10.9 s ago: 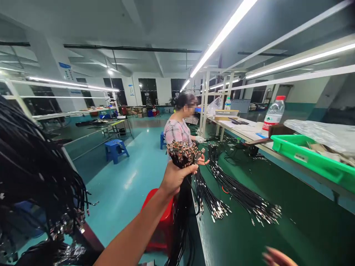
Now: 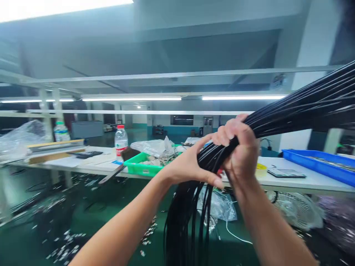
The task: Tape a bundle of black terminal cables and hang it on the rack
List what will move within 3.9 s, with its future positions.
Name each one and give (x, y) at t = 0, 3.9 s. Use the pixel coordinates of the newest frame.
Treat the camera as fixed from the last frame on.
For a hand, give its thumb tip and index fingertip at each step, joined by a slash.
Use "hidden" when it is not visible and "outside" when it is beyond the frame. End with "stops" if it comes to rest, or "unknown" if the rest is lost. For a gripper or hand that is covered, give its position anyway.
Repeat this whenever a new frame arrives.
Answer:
bundle of black terminal cables: (214, 155) (224, 140)
left hand: (223, 191)/(226, 155) (241, 133)/(216, 147)
right hand: (232, 123)/(241, 124) outside/(231, 225)

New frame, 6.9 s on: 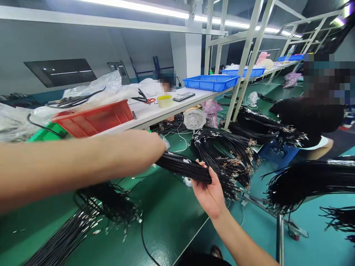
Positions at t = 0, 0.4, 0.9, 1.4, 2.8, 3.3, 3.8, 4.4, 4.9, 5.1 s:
bundle of black terminal cables: (164, 160) (173, 207) (179, 206) (175, 204) (172, 200) (170, 195) (170, 192) (171, 191) (165, 187) (162, 190)
roll of clear wrapping tape: (188, 181) (188, 181) (188, 181) (188, 181) (231, 211) (209, 222) (204, 223) (197, 224) (194, 216) (193, 213)
left hand: (152, 167)/(155, 170) (187, 211)/(191, 209) (205, 219)/(203, 211) (203, 218)/(201, 207) (209, 211)/(204, 211) (202, 215)/(198, 215) (203, 213)/(198, 212) (207, 210)/(201, 209) (204, 203)/(199, 205) (205, 203)/(199, 204)
right hand: (211, 170)/(208, 167) (236, 211)/(235, 208) (235, 222)/(236, 220) unknown

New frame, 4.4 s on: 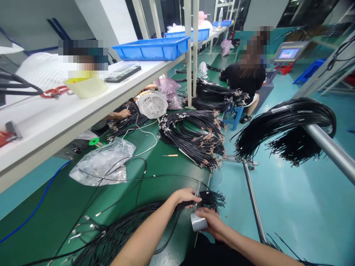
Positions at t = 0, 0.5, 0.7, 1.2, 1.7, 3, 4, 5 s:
bundle of black terminal cables: (158, 207) (148, 213) (146, 219) (144, 217) (145, 214) (147, 211) (149, 222) (159, 225)
roll of clear wrapping tape: (199, 221) (193, 215) (192, 213) (192, 206) (193, 202) (193, 202) (192, 190) (195, 179)
left hand: (203, 201)/(198, 203) (201, 203)/(196, 205) (202, 202)/(196, 203) (198, 198)/(192, 200) (196, 197)/(190, 199) (189, 201)/(189, 196) (191, 214)/(191, 208) (199, 221)/(194, 200)

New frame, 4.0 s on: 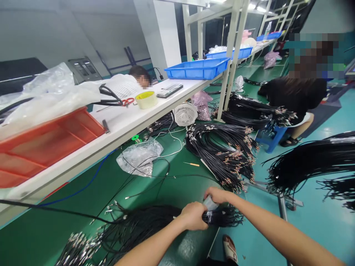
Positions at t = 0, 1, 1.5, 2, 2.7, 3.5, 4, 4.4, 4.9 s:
bundle of black terminal cables: (166, 216) (174, 224) (171, 216) (171, 214) (170, 209) (168, 211) (172, 214) (172, 224) (175, 221)
roll of clear wrapping tape: (210, 203) (216, 192) (218, 214) (225, 231) (212, 223) (207, 216) (208, 220) (207, 207) (207, 194)
left hand: (205, 226)/(207, 220) (213, 238)/(210, 214) (218, 232)/(219, 219) (214, 225)/(213, 215) (219, 213)/(212, 210) (218, 213)/(212, 210) (217, 225)/(213, 219) (216, 241)/(217, 230) (208, 231)/(213, 215)
right hand: (205, 199)/(205, 199) (218, 192)/(216, 185) (224, 213)/(218, 200) (234, 238)/(217, 217) (221, 228)/(211, 223) (217, 230)/(205, 223) (218, 197)/(215, 197) unknown

